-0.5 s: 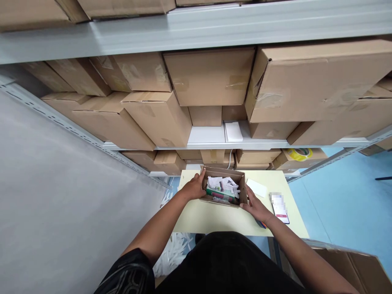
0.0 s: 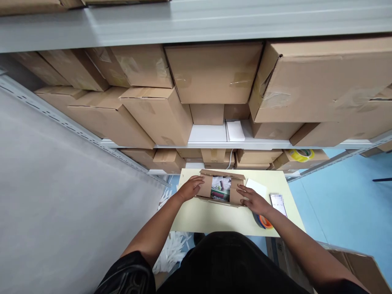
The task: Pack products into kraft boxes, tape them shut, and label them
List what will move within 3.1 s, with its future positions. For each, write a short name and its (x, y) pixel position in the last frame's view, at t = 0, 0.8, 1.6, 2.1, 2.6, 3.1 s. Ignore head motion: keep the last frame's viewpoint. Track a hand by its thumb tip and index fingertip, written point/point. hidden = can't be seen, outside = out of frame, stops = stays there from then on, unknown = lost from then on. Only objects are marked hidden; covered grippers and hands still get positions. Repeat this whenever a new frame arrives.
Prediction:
orange and blue tape dispenser: (263, 220) (263, 220) (257, 209) (237, 191) (203, 189) (203, 190)
left hand: (201, 186)/(206, 182) (201, 175)/(203, 171) (203, 186)/(209, 182) (209, 189)/(214, 189) (205, 177)/(208, 183) (207, 180)/(206, 184)
right hand: (243, 200)/(237, 191) (243, 193)/(244, 189) (256, 218)/(260, 220) (249, 193)/(256, 203) (220, 184)/(229, 188) (218, 184)/(228, 187)

